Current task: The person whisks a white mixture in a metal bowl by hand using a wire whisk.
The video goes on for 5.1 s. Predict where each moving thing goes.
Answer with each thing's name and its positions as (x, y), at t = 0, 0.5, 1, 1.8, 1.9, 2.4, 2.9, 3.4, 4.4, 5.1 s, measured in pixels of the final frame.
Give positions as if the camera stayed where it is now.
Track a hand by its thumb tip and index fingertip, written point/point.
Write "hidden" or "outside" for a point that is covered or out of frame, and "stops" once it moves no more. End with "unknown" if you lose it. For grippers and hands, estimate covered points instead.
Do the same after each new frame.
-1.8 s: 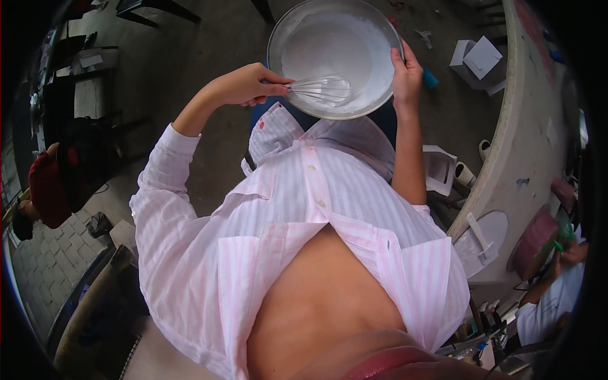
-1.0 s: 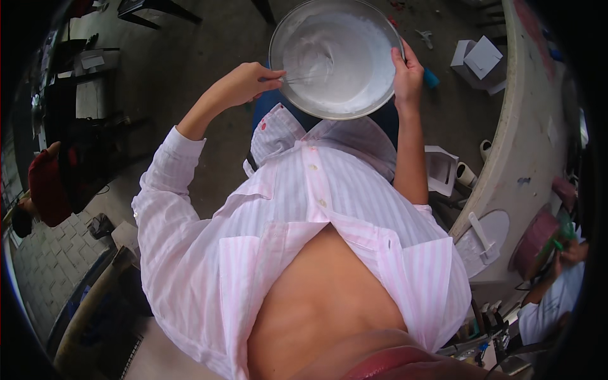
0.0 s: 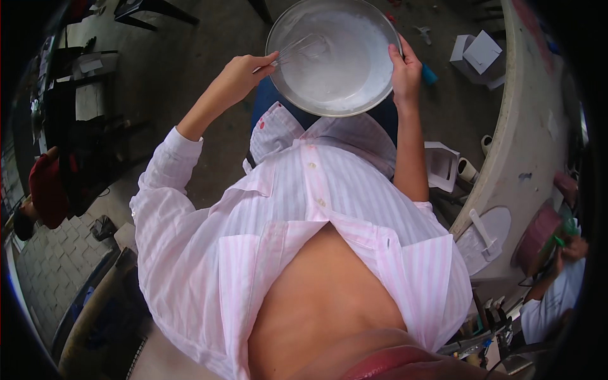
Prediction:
wire whisk: (284, 55) (296, 88) (289, 74) (294, 82) (284, 69) (297, 84) (282, 61) (293, 87) (287, 83) (289, 83)
left hand: (278, 74)/(285, 62) (280, 84)/(285, 75) (273, 73)/(277, 60) (279, 84)/(283, 77) (282, 92)/(286, 84) (279, 86)/(284, 80) (278, 88)/(282, 80) (277, 84)/(281, 75) (281, 85)/(286, 76) (278, 89)/(282, 83)

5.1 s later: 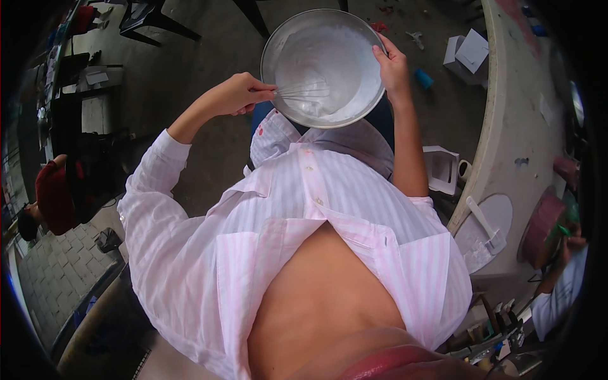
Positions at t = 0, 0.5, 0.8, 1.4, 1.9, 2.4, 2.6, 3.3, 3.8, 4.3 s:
metal mixing bowl: (324, 67) (325, 67) (325, 68) (323, 69) (321, 60) (323, 55) (316, 54) (318, 48) (313, 45) (309, 44)
wire whisk: (285, 92) (277, 74) (284, 99) (285, 94) (312, 94) (316, 91) (316, 91) (354, 40) (371, 37) (361, 71)
left hand: (273, 96)/(277, 91) (271, 95)/(275, 90) (268, 88)/(273, 81) (277, 97)/(281, 88) (297, 86)/(298, 58) (277, 48)/(275, 49) (273, 55)/(277, 54) (282, 59)/(279, 48) (285, 78)/(272, 47) (285, 81)/(270, 49)
right hand: (372, 44)/(370, 32) (371, 44)/(370, 33) (372, 45)/(370, 33) (372, 43)/(370, 32) (361, 24)/(354, 12) (358, 17)/(354, 2) (322, 59)/(327, 47) (363, 57)/(369, 54) (371, 54)/(390, 58) (368, 57)/(383, 59)

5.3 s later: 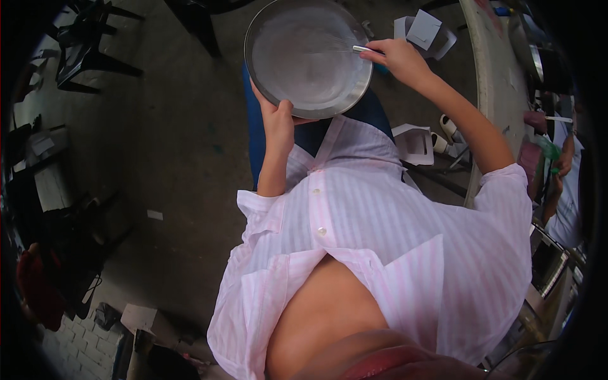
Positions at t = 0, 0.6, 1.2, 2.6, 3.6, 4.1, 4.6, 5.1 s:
wire whisk: (351, 48) (334, 93) (358, 58) (327, 58) (334, 50) (325, 66) (339, 71) (356, 61)
right hand: (357, 65)/(365, 63) (355, 86)/(363, 83) (370, 76)/(374, 74) (353, 51)/(359, 45) (347, 59)/(350, 52) (340, 73)/(340, 68) (353, 72)/(358, 73) (367, 58)/(374, 58)

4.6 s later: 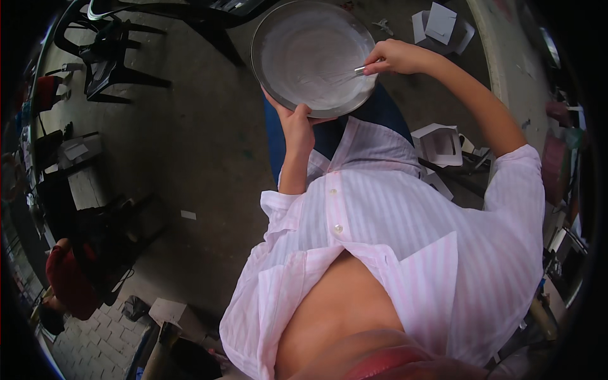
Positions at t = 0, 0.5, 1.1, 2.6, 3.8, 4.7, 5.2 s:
wire whisk: (352, 73) (368, 62) (360, 74) (373, 57) (348, 97) (362, 89) (343, 94)
right hand: (365, 73)/(372, 74) (377, 58)/(387, 58) (372, 74)/(378, 73) (382, 67)/(384, 67) (362, 109)/(361, 94) (378, 101)/(372, 87) (363, 96)/(363, 87)

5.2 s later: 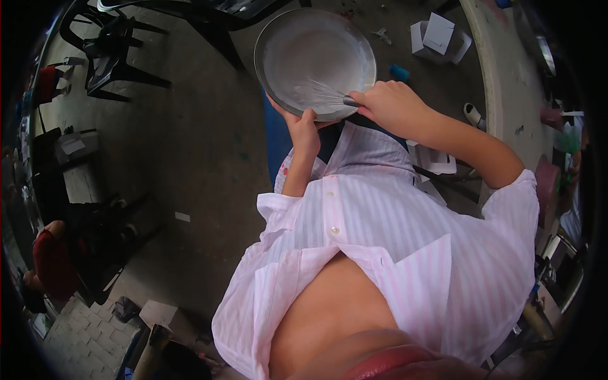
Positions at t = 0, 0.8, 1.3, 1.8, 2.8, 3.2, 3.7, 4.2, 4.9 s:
wire whisk: (341, 99) (343, 68) (357, 75) (342, 77) (356, 101) (341, 97) (349, 102) (357, 63) (368, 62)
left hand: (315, 111)/(271, 90) (314, 106)/(278, 87) (314, 109)/(277, 87) (314, 110)/(274, 89) (316, 113)/(276, 90) (316, 112)/(278, 90) (316, 112)/(283, 91) (318, 114)/(290, 92) (313, 116)/(289, 95)
right hand: (361, 101)/(360, 93) (356, 49)/(353, 42) (372, 57)/(369, 53) (352, 72)/(348, 63) (378, 119)/(361, 95) (360, 108)/(351, 91) (372, 114)/(365, 99) (373, 76)/(370, 65) (383, 69)/(380, 62)

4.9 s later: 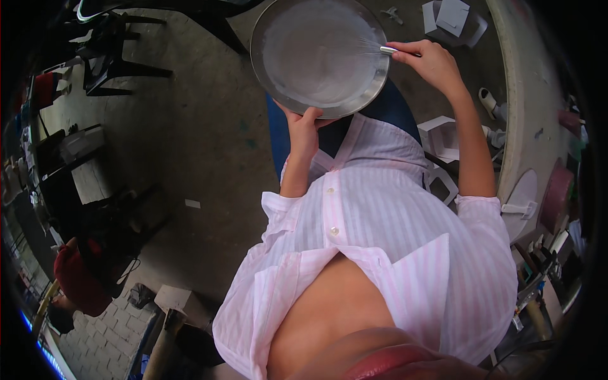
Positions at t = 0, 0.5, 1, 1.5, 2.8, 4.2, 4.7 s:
wire whisk: (378, 48) (371, 64) (379, 71) (383, 68) (381, 68) (356, 57) (381, 60)
right hand: (394, 57)/(391, 48) (387, 64)/(381, 54) (393, 72)/(386, 64) (400, 72)/(396, 63) (399, 61)/(393, 54) (366, 73)/(367, 65) (398, 65)/(396, 58)

